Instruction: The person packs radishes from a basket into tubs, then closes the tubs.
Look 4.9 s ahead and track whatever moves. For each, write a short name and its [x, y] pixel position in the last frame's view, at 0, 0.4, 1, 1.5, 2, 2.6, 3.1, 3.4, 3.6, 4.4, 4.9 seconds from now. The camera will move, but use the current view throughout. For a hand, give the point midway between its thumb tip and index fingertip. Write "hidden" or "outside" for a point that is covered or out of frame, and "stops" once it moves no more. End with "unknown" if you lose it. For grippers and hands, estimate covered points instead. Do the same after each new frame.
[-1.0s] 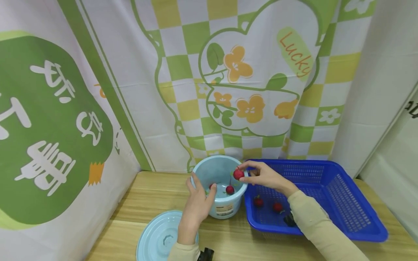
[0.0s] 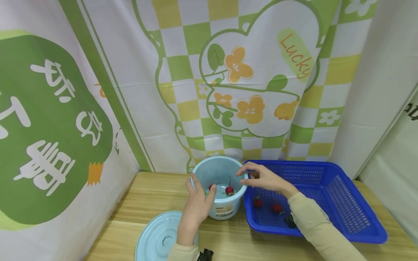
red radish: [257, 203] [257, 203] [257, 203] [257, 203] [257, 203] [264, 200] [264, 200] [264, 200] [264, 200] [262, 200] [262, 193]
right hand: [242, 178] [242, 178] [253, 168] [257, 181] [266, 190] [267, 195] [266, 199] [267, 200] [265, 202] [265, 202] [264, 193]

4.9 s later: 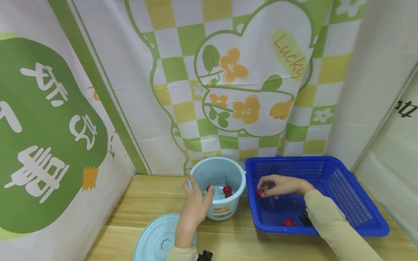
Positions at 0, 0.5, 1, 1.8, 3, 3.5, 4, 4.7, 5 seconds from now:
red radish: [260, 193] [258, 186] [256, 181] [244, 175] [227, 183] [227, 186] [228, 187] hidden hidden
right hand: [262, 192] [261, 186] [258, 180] [248, 174] [233, 181] [234, 183] stops

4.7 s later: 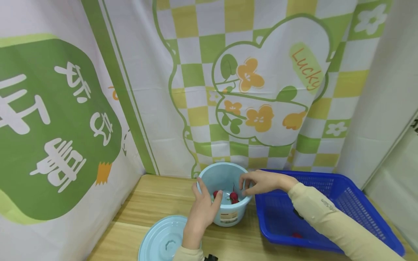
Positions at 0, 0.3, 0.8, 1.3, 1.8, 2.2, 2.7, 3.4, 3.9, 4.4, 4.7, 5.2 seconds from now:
red radish: [297, 235] [297, 235] [297, 235] [297, 235] [297, 235] [297, 235] [297, 235] hidden hidden hidden hidden [282, 224]
right hand: [244, 192] [244, 192] [245, 192] [257, 181] [271, 198] [278, 211] [285, 225] [291, 233] [297, 237] [297, 237] [292, 235] [277, 218]

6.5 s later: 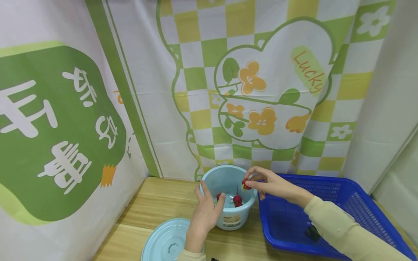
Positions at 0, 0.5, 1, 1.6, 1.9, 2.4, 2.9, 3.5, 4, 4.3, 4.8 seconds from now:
red radish: [247, 184] [242, 184] [243, 192] [244, 193] [244, 193] [244, 195] [230, 195] stops
right hand: [249, 181] [243, 183] [244, 191] [244, 193] [245, 194] [244, 195] [245, 196] [246, 194] [260, 182] [271, 185] [284, 199]

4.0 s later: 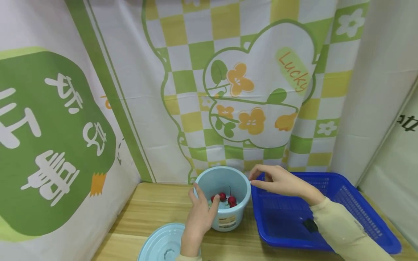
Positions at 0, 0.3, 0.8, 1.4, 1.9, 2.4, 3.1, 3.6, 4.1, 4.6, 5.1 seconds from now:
light blue round lid: [168, 252] [168, 252] [168, 252] [168, 252] [168, 252] [168, 252] [169, 251] [170, 245] [167, 229] [167, 220] [159, 214]
left hand: [209, 187] [208, 187] [208, 187] [192, 186] [153, 231] [141, 254] [142, 248] [142, 241] [138, 233] [138, 229] [130, 229]
right hand: [252, 182] [262, 183] [276, 196] [278, 207] [284, 205] [284, 207] [285, 212] [286, 213] [288, 213] [289, 213] [291, 215]

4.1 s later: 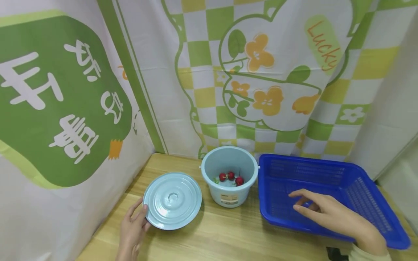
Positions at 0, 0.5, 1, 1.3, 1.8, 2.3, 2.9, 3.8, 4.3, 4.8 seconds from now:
light blue round lid: [172, 200] [173, 193] [165, 187] [168, 177] [196, 162] [230, 154] [242, 161] [244, 168] [242, 167] hidden
left hand: [149, 200] [148, 197] [141, 196] [143, 191] [170, 179] [200, 175] [225, 178] [230, 188] [228, 189] unknown
right hand: [292, 201] [294, 202] [295, 204] [296, 205] [297, 205] stops

